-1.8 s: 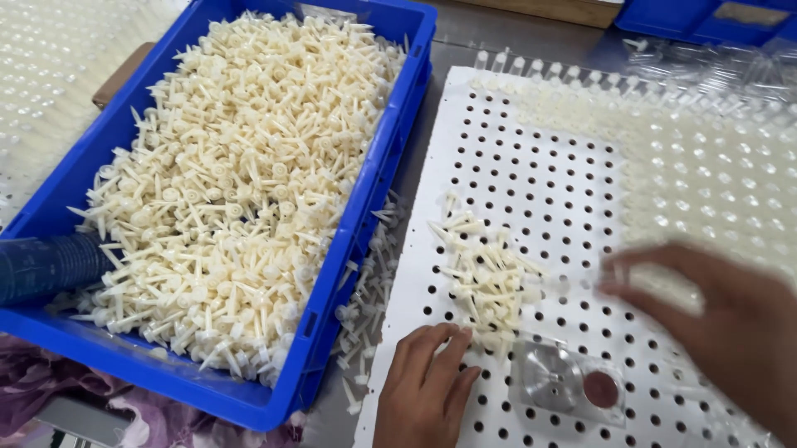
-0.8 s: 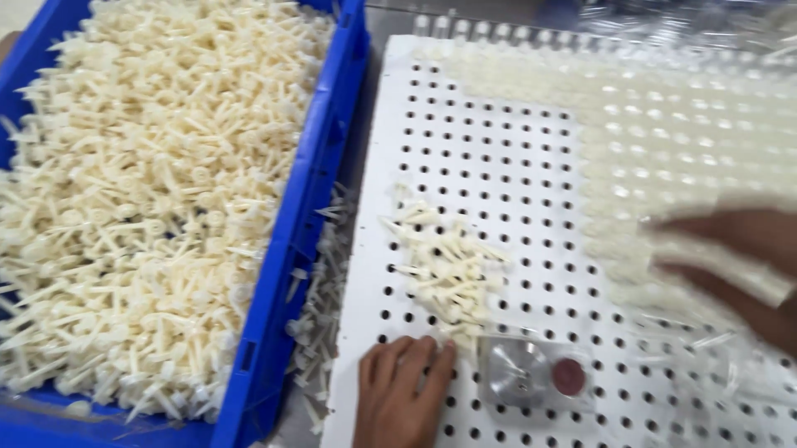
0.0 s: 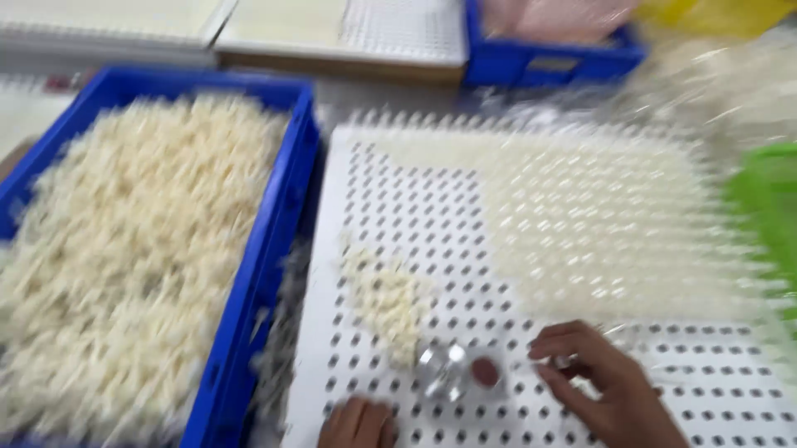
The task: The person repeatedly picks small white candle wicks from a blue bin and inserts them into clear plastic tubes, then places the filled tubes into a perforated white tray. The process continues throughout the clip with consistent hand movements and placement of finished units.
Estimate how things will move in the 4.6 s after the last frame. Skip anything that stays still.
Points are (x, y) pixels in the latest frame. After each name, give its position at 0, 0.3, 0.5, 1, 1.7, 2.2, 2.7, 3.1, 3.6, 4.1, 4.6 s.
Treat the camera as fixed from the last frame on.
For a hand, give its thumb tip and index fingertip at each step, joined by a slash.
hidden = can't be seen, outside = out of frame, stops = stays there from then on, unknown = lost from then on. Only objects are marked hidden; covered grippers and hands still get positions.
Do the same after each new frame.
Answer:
clear plastic tube: (557, 361) (513, 381) (510, 379) (497, 442) (479, 387) (384, 138) hidden hidden hidden hidden hidden
white wick with round base: hidden hidden hidden outside (437, 401) (384, 156) hidden hidden hidden hidden hidden
clear plastic tube: hidden hidden hidden hidden hidden hidden hidden hidden (556, 366) (521, 381) (517, 424)
left hand: (393, 416)/(392, 395) (398, 426)/(392, 416) (396, 431)/(390, 418) outside/(431, 446) (431, 446)/(408, 406) (406, 427)/(377, 379) (362, 397)/(347, 358) (339, 291)/(343, 273) (368, 447)/(375, 425) outside/(391, 432) outside
right hand: (540, 376)/(540, 356) (527, 394)/(522, 368) (520, 395)/(513, 370) (524, 438)/(517, 413) (515, 384)/(516, 364) (392, 155)/(390, 144) (555, 334)/(553, 314) (563, 368)/(556, 330) (561, 382)/(558, 354) (530, 396)/(528, 369) (540, 426)/(533, 399)

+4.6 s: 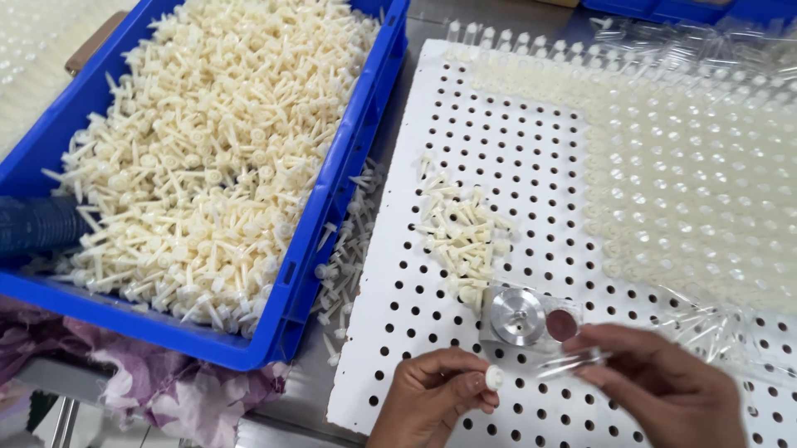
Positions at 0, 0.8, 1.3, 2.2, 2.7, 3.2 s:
clear plastic tube: (567, 362) (537, 350) (481, 54) hidden hidden hidden
white wick with round base: (493, 378) (507, 354) (474, 73) hidden hidden hidden
left hand: (480, 379)/(485, 370) (493, 366)/(496, 348) (472, 336)/(451, 280) (442, 220)/(426, 176) (422, 181)/(424, 160) (453, 352)/(450, 340)
right hand: (592, 368)/(589, 343) (564, 339)/(559, 341) (482, 52)/(483, 48) (663, 344)/(673, 319) (636, 341)/(642, 314) (627, 349)/(624, 317)

